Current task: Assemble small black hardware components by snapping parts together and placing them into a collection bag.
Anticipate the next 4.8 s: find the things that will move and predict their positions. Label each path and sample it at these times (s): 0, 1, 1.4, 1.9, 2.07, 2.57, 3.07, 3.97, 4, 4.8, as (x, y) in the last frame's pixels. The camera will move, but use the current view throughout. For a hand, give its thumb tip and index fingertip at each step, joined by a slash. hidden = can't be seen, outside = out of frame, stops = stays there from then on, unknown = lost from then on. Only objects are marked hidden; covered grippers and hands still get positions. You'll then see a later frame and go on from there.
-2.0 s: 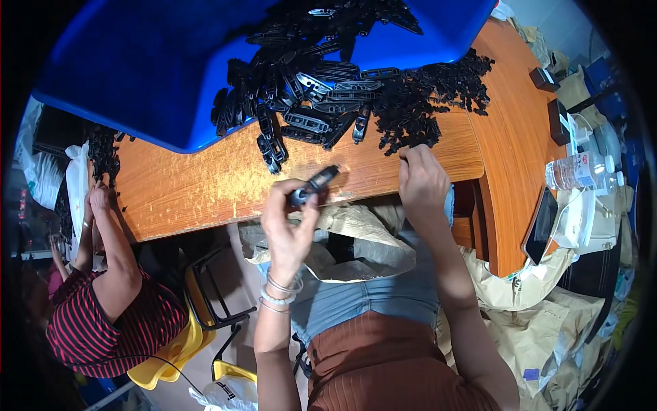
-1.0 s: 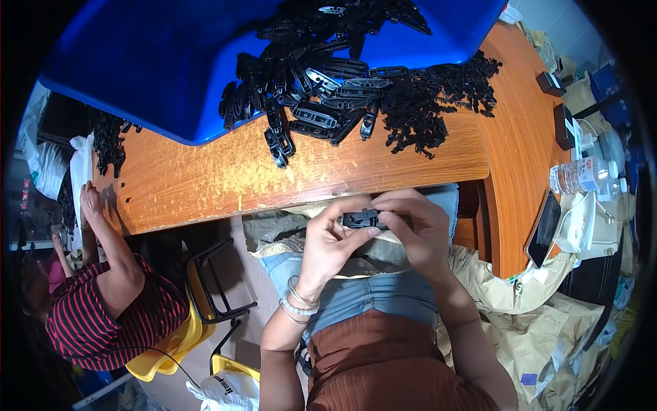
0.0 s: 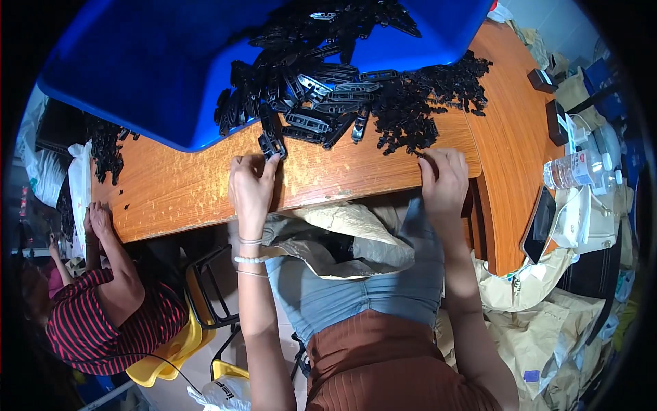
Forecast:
black oblong plastic housing: (268, 149) (369, 204) (357, 223) (363, 224) (362, 231) hidden hidden hidden hidden hidden
black oblong plastic housing: (275, 138) (275, 138) (275, 138) (275, 138) (275, 138) (275, 139) (330, 172) (351, 200) (349, 201) hidden
small black plastic clip: (420, 154) (377, 194) (369, 219) hidden hidden hidden hidden hidden hidden hidden
small black plastic clip: hidden hidden hidden hidden hidden (389, 150) (393, 142) (366, 196) (363, 197) hidden
left hand: (271, 159)/(255, 157) (367, 221)/(367, 201) (372, 233)/(367, 213) (363, 232)/(366, 220) (345, 213)/(354, 210) (282, 158)/(285, 142) (330, 185)/(321, 172) (356, 207)/(350, 192) (356, 207)/(349, 191) (270, 142)/(254, 149)
right hand: (425, 163)/(428, 158) (390, 205)/(384, 194) (387, 222)/(379, 213) (379, 235)/(376, 213) (376, 240)/(372, 221) (398, 156)/(393, 148) (403, 145)/(399, 132) (382, 199)/(377, 188) (380, 201)/(375, 188) (387, 163)/(384, 158)

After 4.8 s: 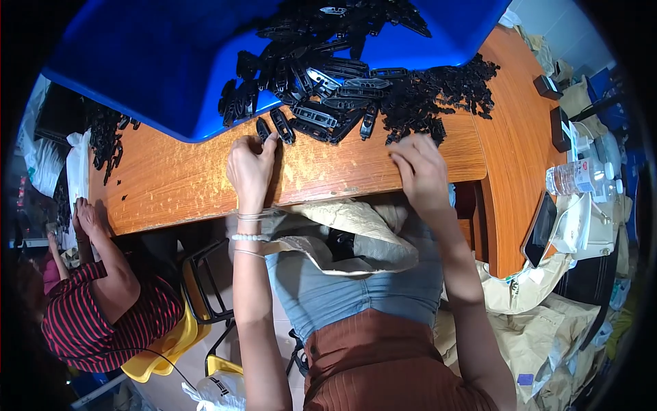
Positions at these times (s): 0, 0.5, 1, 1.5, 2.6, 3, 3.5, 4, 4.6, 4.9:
black oblong plastic housing: (264, 132) (312, 164) (348, 188) (356, 203) (351, 249) hidden hidden hidden hidden hidden
black oblong plastic housing: (282, 125) (282, 125) (282, 125) (282, 125) (282, 125) (282, 132) (340, 189) (354, 197) hidden hidden
small black plastic clip: hidden (406, 114) (368, 176) (365, 198) hidden hidden hidden hidden hidden hidden
small black plastic clip: hidden hidden hidden hidden hidden (396, 146) (353, 188) hidden hidden hidden
left hand: (272, 136)/(256, 143) (316, 172)/(306, 160) (356, 200)/(350, 180) (363, 212)/(359, 188) (302, 161)/(303, 149) (276, 139)/(275, 127) (347, 199)/(345, 181) (350, 205)/(351, 190) (305, 146)/(307, 128) (309, 159)/(304, 140)
right hand: (392, 161)/(389, 156) (405, 121)/(401, 106) (386, 180)/(380, 169) (382, 196)/(378, 189) (376, 228)/(367, 223) (406, 151)/(403, 143) (367, 187)/(362, 176) (367, 204)/(364, 186) (402, 147)/(401, 141) (396, 153)/(394, 146)

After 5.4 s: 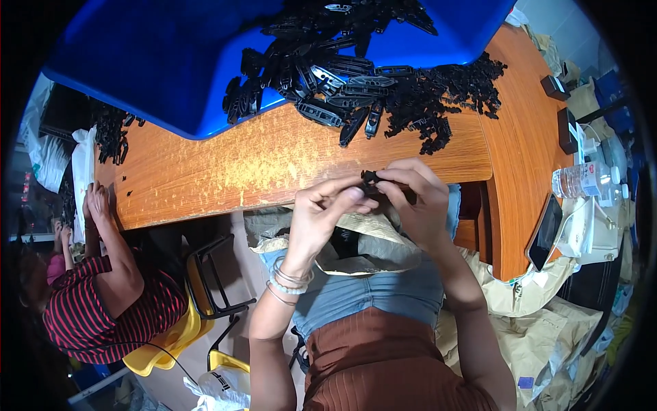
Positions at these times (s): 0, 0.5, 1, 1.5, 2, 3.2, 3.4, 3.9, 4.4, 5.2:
black oblong plastic housing: (359, 191) (357, 203) (361, 205) hidden hidden hidden hidden hidden hidden hidden
black oblong plastic housing: (320, 114) (320, 114) (320, 114) (319, 114) (329, 141) (345, 243) hidden hidden hidden hidden
black oblong plastic housing: (352, 126) (352, 126) (352, 126) (352, 126) (352, 126) (352, 126) (350, 126) (329, 158) (351, 185) (352, 216)
small black plastic clip: (370, 178) (366, 198) hidden hidden hidden hidden hidden hidden hidden hidden
small black plastic clip: hidden hidden hidden hidden hidden hidden hidden (392, 138) (368, 180) hidden
left hand: (360, 198)/(361, 179) (366, 213)/(363, 191) (359, 213)/(356, 201) (313, 131)/(316, 110) (335, 167)/(319, 147) (347, 159)/(341, 164) (354, 131)/(336, 128) (334, 168)/(321, 154) (356, 195)/(349, 177) (338, 179)/(344, 178)
right hand: (383, 185)/(382, 174) (384, 204)/(375, 195) (379, 213)/(374, 196) (398, 165)/(393, 159) (402, 141)/(399, 135) (375, 224)/(363, 220) (406, 141)/(403, 135) (395, 145)/(395, 140) (382, 182)/(379, 173) (375, 225)/(367, 213)

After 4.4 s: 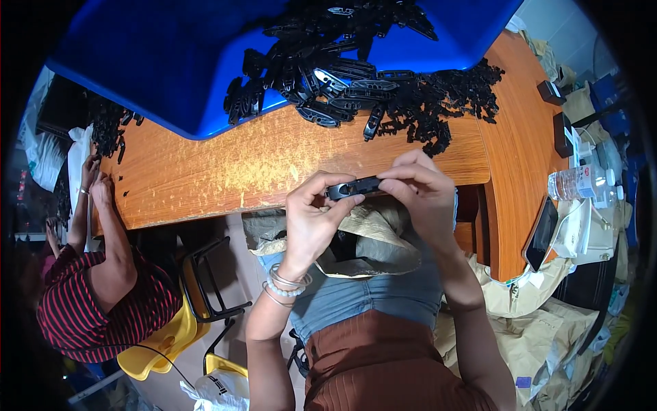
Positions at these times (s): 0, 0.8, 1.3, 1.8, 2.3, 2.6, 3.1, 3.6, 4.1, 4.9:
black oblong plastic housing: (355, 188) (354, 219) hidden hidden hidden hidden hidden hidden hidden hidden
black oblong plastic housing: (318, 115) (318, 115) (325, 135) (343, 172) (351, 192) (361, 196) hidden hidden hidden hidden
black oblong plastic housing: hidden hidden hidden (360, 122) (360, 122) (360, 122) (360, 113) (347, 137) (364, 180) (360, 202)
small black plastic clip: hidden hidden (387, 129) (385, 158) (368, 186) hidden hidden hidden hidden hidden
small black plastic clip: hidden hidden hidden hidden hidden hidden hidden (379, 139) (372, 183) (372, 197)
left hand: (358, 198)/(351, 180) (340, 182)/(345, 181) (319, 140)/(316, 128) (345, 181)/(342, 164) (360, 199)/(361, 182) (359, 202)/(364, 191) (362, 129)/(361, 116) (335, 151)/(331, 136) (357, 191)/(353, 147) (368, 211)/(370, 194)
right hand: (384, 185)/(381, 176) (376, 227)/(367, 215) (397, 136)/(396, 131) (394, 166)/(393, 158) (376, 197)/(370, 183) (378, 205)/(369, 187) (387, 174)/(386, 167) (386, 143)/(390, 138) (380, 187)/(382, 179) (386, 203)/(383, 198)

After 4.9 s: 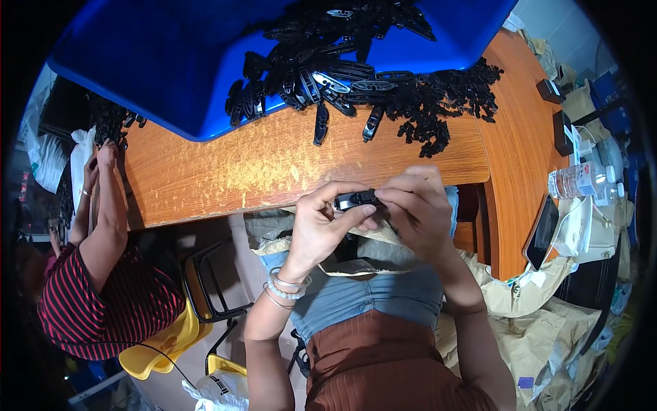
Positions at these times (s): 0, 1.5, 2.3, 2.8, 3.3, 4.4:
black oblong plastic housing: (320, 124) (332, 151) (352, 187) (357, 196) (359, 198) hidden
small black plastic clip: hidden (406, 114) (366, 179) (363, 195) hidden hidden
left hand: (368, 210)/(369, 193) (320, 152)/(325, 149) (361, 201)/(358, 178) (365, 210)/(361, 186) (358, 205)/(356, 192) (318, 104)/(308, 78)
right hand: (385, 201)/(382, 196) (404, 121)/(403, 106) (378, 187)/(373, 178) (377, 194)/(372, 187) (375, 205)/(372, 189) (339, 198)/(328, 176)

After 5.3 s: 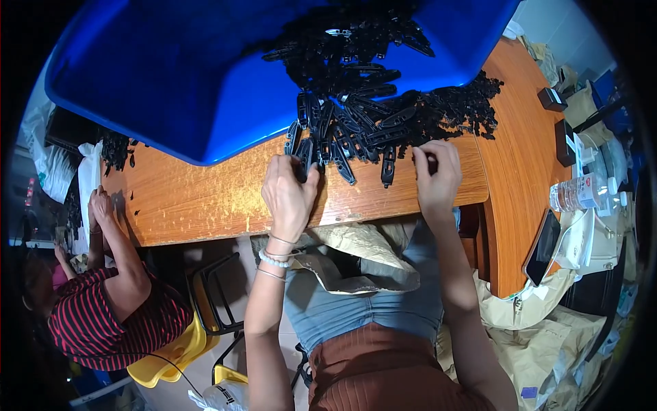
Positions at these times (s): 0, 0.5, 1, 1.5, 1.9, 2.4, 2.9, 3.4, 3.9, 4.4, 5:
black oblong plastic housing: (301, 167) (360, 228) (365, 235) hidden hidden hidden hidden hidden hidden hidden hidden
black oblong plastic housing: (388, 167) (388, 167) (388, 167) (388, 167) (391, 176) (383, 202) (397, 232) (380, 228) (385, 240) hidden hidden
black oblong plastic housing: (343, 164) (343, 164) (343, 164) (343, 164) (343, 164) (343, 164) (343, 164) (343, 164) (343, 164) (336, 161) (363, 203)
small black plastic clip: (418, 155) (370, 225) hidden hidden hidden hidden hidden hidden hidden hidden hidden
small black plastic clip: hidden hidden hidden hidden hidden (410, 188) (391, 213) (389, 218) hidden hidden hidden
small black plastic clip: hidden hidden hidden hidden hidden hidden hidden hidden hidden (432, 172) (411, 180)
left hand: (314, 167)/(296, 165) (365, 238)/(359, 221) (361, 244)/(361, 232) (387, 189)/(376, 187) (387, 182)/(372, 176) (380, 208)/(374, 191) (386, 230)/(383, 200) (382, 229)/(376, 213) (369, 224)/(373, 221) (342, 167)/(324, 176) (365, 215)/(359, 199)
right hand: (418, 153)/(421, 153) (386, 220)/(382, 213) (377, 244)/(374, 223) (393, 244)/(389, 237) (422, 175)/(417, 168) (420, 190)/(416, 178) (404, 215)/(399, 204) (406, 223)/(403, 214) (395, 241)/(391, 226) (443, 172)/(439, 162) (417, 188)/(418, 187)

